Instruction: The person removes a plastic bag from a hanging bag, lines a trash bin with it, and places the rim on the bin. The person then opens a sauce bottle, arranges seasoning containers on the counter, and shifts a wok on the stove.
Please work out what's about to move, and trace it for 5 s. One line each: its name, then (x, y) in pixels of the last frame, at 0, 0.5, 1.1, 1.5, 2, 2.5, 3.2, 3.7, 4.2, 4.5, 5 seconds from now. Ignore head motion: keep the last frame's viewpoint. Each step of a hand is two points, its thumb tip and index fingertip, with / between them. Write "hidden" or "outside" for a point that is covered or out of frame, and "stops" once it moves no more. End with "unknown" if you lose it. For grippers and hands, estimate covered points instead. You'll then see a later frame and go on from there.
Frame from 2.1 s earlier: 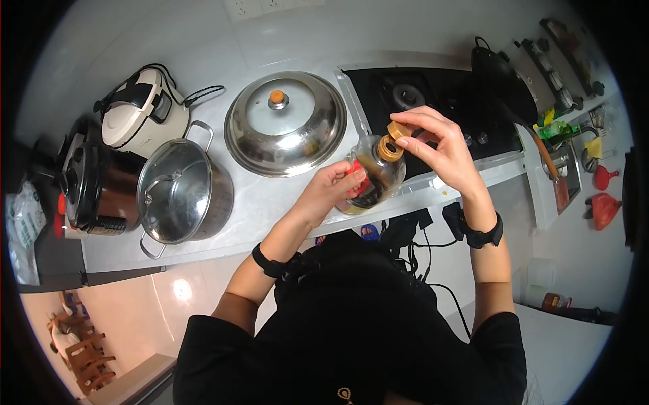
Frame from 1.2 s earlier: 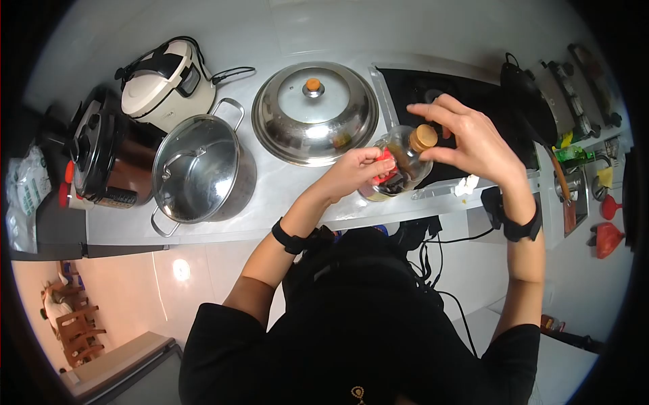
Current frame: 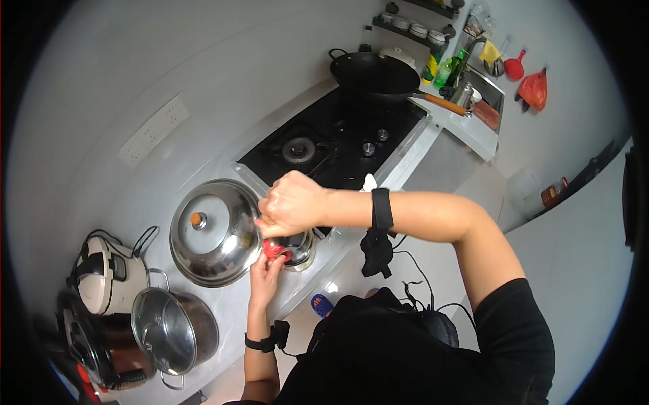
large soy sauce bottle with red handle: (290, 243) (429, 226) (496, 175) (490, 148) (462, 81) (440, 73) (427, 71) stops
stainless steel oil pot: (462, 97) (462, 97) (462, 97) (462, 97) (462, 97) (462, 97) (462, 97) (460, 95) (465, 94) (454, 82) (442, 78)
left hand: (283, 253)/(283, 254) (432, 231)/(430, 232) (514, 176)/(512, 186) (508, 151)/(501, 148) (477, 142)/(473, 141) (465, 137)/(459, 139) (471, 134)/(466, 136) (469, 135)/(464, 139) stops
right hand: (264, 223)/(282, 207) (454, 181)/(459, 179) (506, 182)/(508, 178) (500, 142)/(500, 140) (467, 72)/(467, 74) (442, 63)/(443, 64) (431, 67)/(433, 65) (467, 99)/(468, 104) (472, 92)/(472, 98) (463, 82)/(463, 88) (448, 77)/(450, 83)

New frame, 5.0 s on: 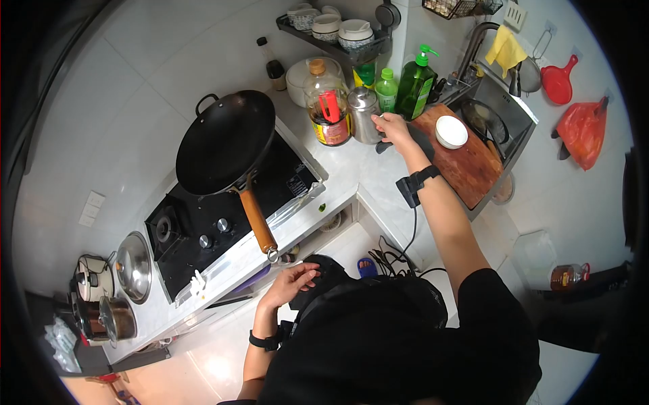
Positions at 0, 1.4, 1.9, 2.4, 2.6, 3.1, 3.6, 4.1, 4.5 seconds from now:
stainless steel oil pot: (365, 114) (352, 97) stops
dark gray cleaning rag: (419, 140) (419, 140) (419, 140) (397, 139) (390, 141) (393, 166) (397, 170) stops
left hand: (313, 270)/(318, 265) (307, 267)/(312, 262) (304, 234)/(311, 234) (310, 247)/(316, 246) (297, 251)/(303, 251) (251, 245)/(274, 248) (242, 250)/(261, 247) (236, 258)/(252, 254) (238, 263)/(252, 260)
right hand: (371, 115)/(377, 125) (351, 112)/(364, 108) (361, 164)/(365, 154) (405, 147)/(401, 120) (400, 146)/(394, 125) (395, 173)/(396, 157) (260, 219)/(266, 221) (243, 229)/(253, 233) (256, 237)/(260, 231)

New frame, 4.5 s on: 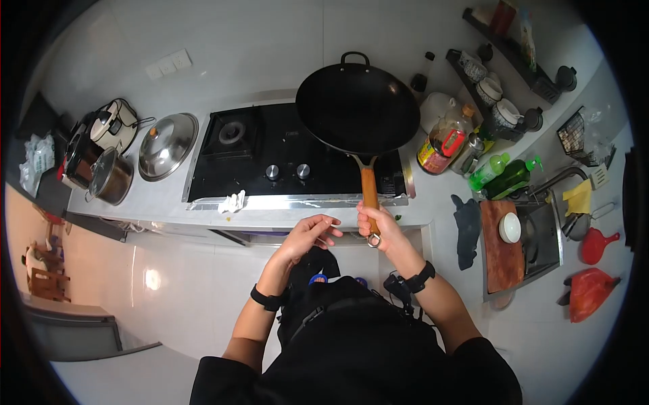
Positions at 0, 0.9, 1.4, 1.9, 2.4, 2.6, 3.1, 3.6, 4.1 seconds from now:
black wok with wooden handle: (358, 108) (367, 114) (368, 122) hidden hidden hidden hidden hidden (359, 104)
left hand: (329, 217)/(338, 222) (264, 271)/(274, 270) (204, 300)/(215, 300) (205, 299)/(215, 300) (187, 299)/(198, 300) (194, 292)/(204, 294) (207, 287)/(217, 289) (203, 296)/(213, 298) (192, 289)/(202, 289)
right hand: (359, 205)/(363, 203) (370, 188)/(366, 194) (374, 193)/(382, 180) (372, 200)/(376, 188) (365, 192)/(374, 181) (362, 195)/(374, 184) (362, 204)/(367, 198) (372, 204)/(375, 197) (371, 201)/(385, 188)

